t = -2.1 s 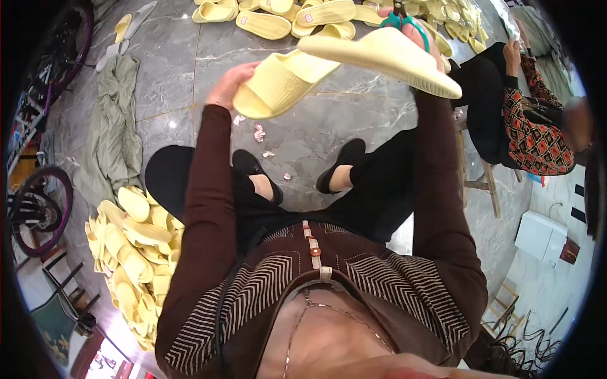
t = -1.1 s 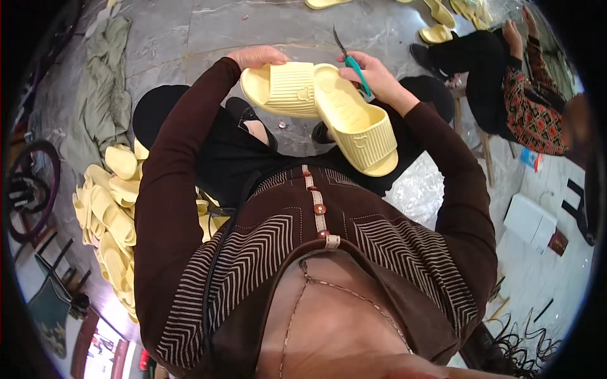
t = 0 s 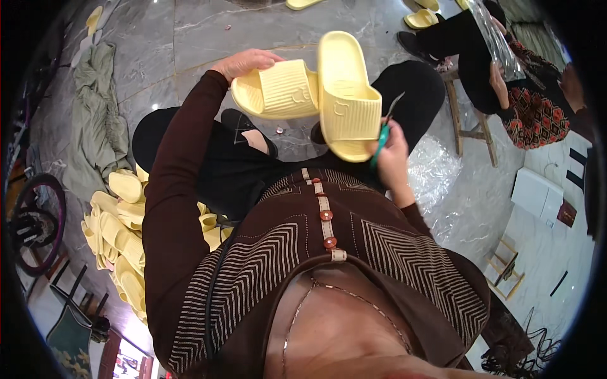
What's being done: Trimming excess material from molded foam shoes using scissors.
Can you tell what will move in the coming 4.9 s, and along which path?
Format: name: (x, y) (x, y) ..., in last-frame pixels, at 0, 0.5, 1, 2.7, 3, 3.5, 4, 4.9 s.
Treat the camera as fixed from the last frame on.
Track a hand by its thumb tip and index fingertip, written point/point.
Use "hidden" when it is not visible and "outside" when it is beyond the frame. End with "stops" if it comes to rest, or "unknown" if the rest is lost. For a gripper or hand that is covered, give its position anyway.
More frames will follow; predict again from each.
teal-handled scissors: (384, 133) (380, 61) (360, 45) (318, 33) (313, 36) (308, 8) outside (306, 50)
yellow foam slipper: (277, 91) (261, 101) (246, 54) (155, 355) hidden hidden hidden hidden
yellow foam slipper: (346, 97) (338, 99) (315, 67) (153, 341) hidden hidden hidden hidden
yellow foam slipper: outside outside outside outside outside outside outside (246, 58)
small red and white sticker: hidden hidden hidden hidden hidden outside outside (230, 29)
left hand: (270, 63)/(283, 65) (257, 63)/(272, 63) (201, 23)/(214, 20) (138, 324)/(137, 312) (77, 228)/(77, 225) outside outside (228, 30)/(227, 23)
right hand: (371, 141)/(379, 120) (376, 76)/(365, 53) (357, 55)/(351, 34) (329, 38)/(327, 31) (320, 45)/(319, 39) (295, 8)/(302, 6) outside (293, 54)/(298, 38)

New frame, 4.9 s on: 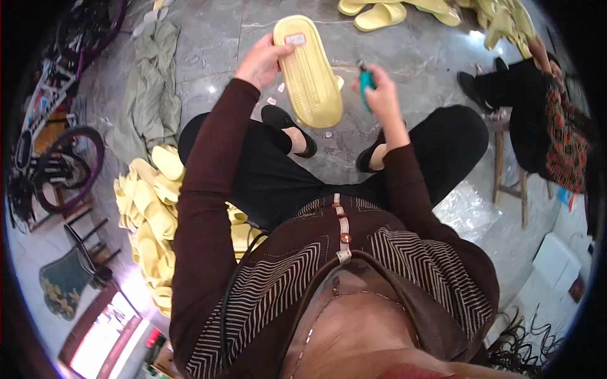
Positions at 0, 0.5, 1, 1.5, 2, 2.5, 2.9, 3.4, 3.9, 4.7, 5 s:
teal-handled scissors: (365, 81) (367, 67) (358, 70) (372, 63) (404, 69) (382, 65) (374, 65) (360, 67) (358, 71) (354, 74) (359, 71)
yellow foam slipper: (307, 71) (337, 85) (335, 86) (341, 74) (375, 80) (365, 91) (366, 112) (366, 113) (355, 114) stops
yellow foam slipper: (339, 83) (339, 83) (339, 83) (339, 83) (337, 76) (305, 93) (347, 91) (340, 95) (335, 100) (333, 105) (335, 100)
small red and white sticker: (296, 40) (332, 52) (328, 56) hidden hidden hidden hidden hidden hidden hidden hidden
small red and white sticker: hidden hidden hidden hidden hidden hidden (350, 61) (333, 67) (331, 73) stops
left hand: (293, 46)/(293, 38) (328, 61)/(321, 48) (321, 61)/(316, 57) (293, 51)/(293, 52) (316, 107)/(325, 114) (299, 86)/(321, 77) (332, 78)/(325, 75) (327, 83)/(320, 74) (327, 79)/(322, 73) (321, 77)/(317, 77) (319, 73)/(317, 74)
right hand: (353, 82)/(360, 67) (353, 70)/(361, 53) (343, 75)/(354, 56) (357, 62)/(368, 49) (404, 60)/(394, 47) (374, 63)/(371, 54) (362, 65)/(372, 56) (346, 70)/(359, 56) (343, 74)/(353, 60) (341, 77)/(351, 59) (347, 72)/(358, 59)

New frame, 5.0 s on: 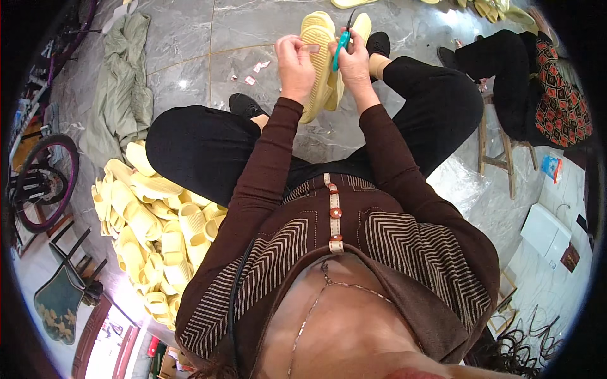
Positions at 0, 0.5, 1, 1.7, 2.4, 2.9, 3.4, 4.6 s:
teal-handled scissors: (342, 42) (341, 41) (352, 38) (377, 32) (377, 27) (339, 67) (329, 76) (343, 47)
yellow foam slipper: (334, 91) (334, 92) (335, 90) (352, 79) (283, 50) (255, 42) (248, 42) (300, 36)
yellow foam slipper: (317, 74) (311, 74) (311, 70) (331, 59) (343, 54) (311, 45) stops
left hand: (301, 43)/(299, 44) (284, 41)/(288, 38) (257, 52)/(256, 41) (258, 47)/(244, 38) (258, 47)/(274, 38) (214, 53)/(265, 20) (211, 57)/(271, 33) (254, 31)/(277, 17)
right hand: (330, 43)/(341, 31) (330, 44)/(343, 31) (340, 38)/(349, 27) (372, 26)/(380, 18) (372, 19)/(374, 11) (344, 63)/(318, 58) (334, 66)/(305, 73) (332, 43)/(335, 36)

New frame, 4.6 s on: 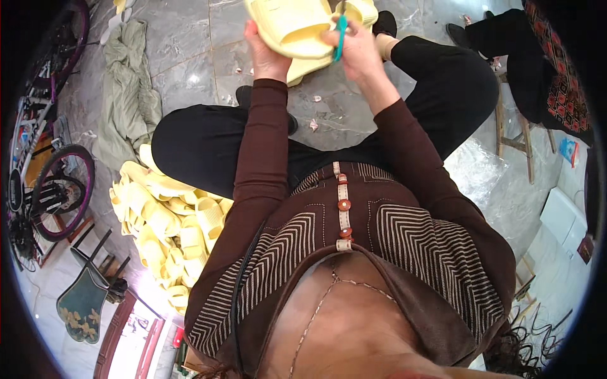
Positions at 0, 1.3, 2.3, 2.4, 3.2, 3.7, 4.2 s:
teal-handled scissors: (340, 30) (369, 10) (342, 10) (347, 8) (354, 9) (329, 20) (365, 16)
yellow foam slipper: (294, 24) (267, 31) (229, 34) (234, 29) (249, 33) (231, 46) hidden
yellow foam slipper: (306, 69) (329, 21) (301, 38) (308, 35) (315, 33) (294, 42) hidden
left hand: (243, 26)/(267, 7) (237, 22)/(240, 14) (183, 1)/(205, 3) (184, 4)/(205, 5) (196, 17)/(211, 13) (197, 31)/(195, 22) (97, 242)/(89, 253)
right hand: (327, 28)/(330, 19) (372, 16)/outside (341, 11)/outside (342, 11)/outside (350, 14)/outside (324, 23)/(321, 8) (361, 18)/(372, 16)

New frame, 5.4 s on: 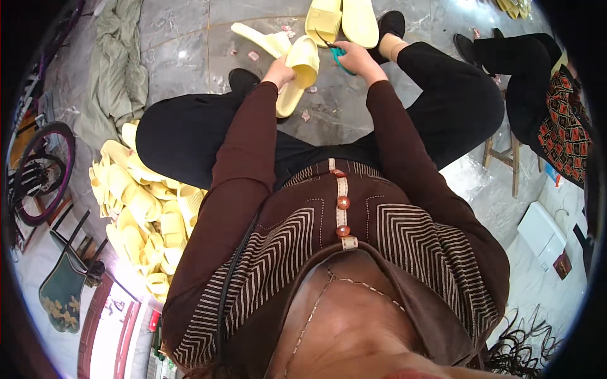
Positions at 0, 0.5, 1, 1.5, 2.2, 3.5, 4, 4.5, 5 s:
teal-handled scissors: (337, 54) (336, 63) (340, 59) (337, 52) (349, 31) outside outside outside (365, 46)
yellow foam slipper: (298, 75) (302, 75) (300, 70) (301, 70) (306, 65) outside outside (268, 4) hidden
yellow foam slipper: (264, 40) (264, 40) (264, 40) (264, 40) (264, 40) outside outside outside hidden
left hand: (294, 74)/(296, 58) (291, 76)/(295, 64) (289, 71)/(293, 60) (288, 74)/(291, 63) (303, 65)/(309, 46) outside outside outside (74, 244)/(67, 250)
right hand: (337, 56)/(333, 43) (338, 62)/(331, 56) (343, 62)/(334, 52) (342, 61)/(330, 49) (336, 33)/(338, 20) outside outside outside (365, 45)/(376, 44)

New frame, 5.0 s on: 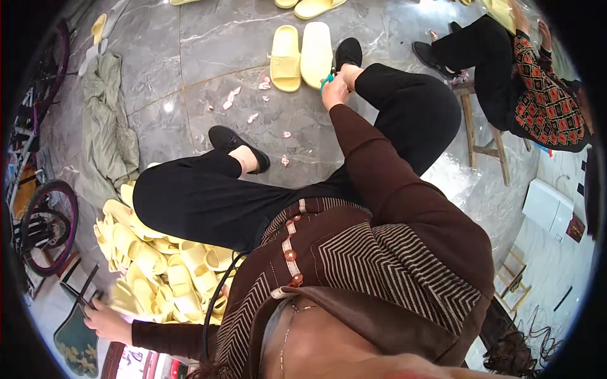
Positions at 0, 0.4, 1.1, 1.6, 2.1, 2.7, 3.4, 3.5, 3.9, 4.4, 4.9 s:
teal-handled scissors: (328, 80) (338, 71) (305, 62) (328, 91) (299, 108) (290, 117) (323, 47) (328, 35) (336, 21) (342, 16) outside
yellow foam slipper: (285, 58) (285, 58) (243, 106) (246, 138) (246, 138) (246, 138) (246, 138) (246, 138) (277, 93) (256, 80) (190, 105)
yellow foam slipper: (316, 54) (325, 46) (213, 75) (272, 93) (267, 104) (262, 97) (273, 80) (279, 63) (283, 44) (287, 36) (291, 14)
left hand: (88, 294)/(82, 299) (191, 70)/(179, 56) (250, 67)/(246, 57) (264, 94)/(267, 96) (267, 106)/(264, 106) (266, 109)/(265, 109) (214, 80)/(216, 76) (202, 96)/(203, 94) (288, 118)/(293, 118) (254, 87)/(258, 82) (207, 64)/(210, 60)
right hand: (328, 79)/(338, 76) (335, 63)/(338, 63) (302, 54)/(296, 49) (318, 82)/(315, 84) (288, 109)/(285, 106) (280, 118)/(279, 118) (317, 43)/(327, 32) (330, 19)/(336, 10) (330, 17)/(337, 6) (331, 17)/(338, 5) outside

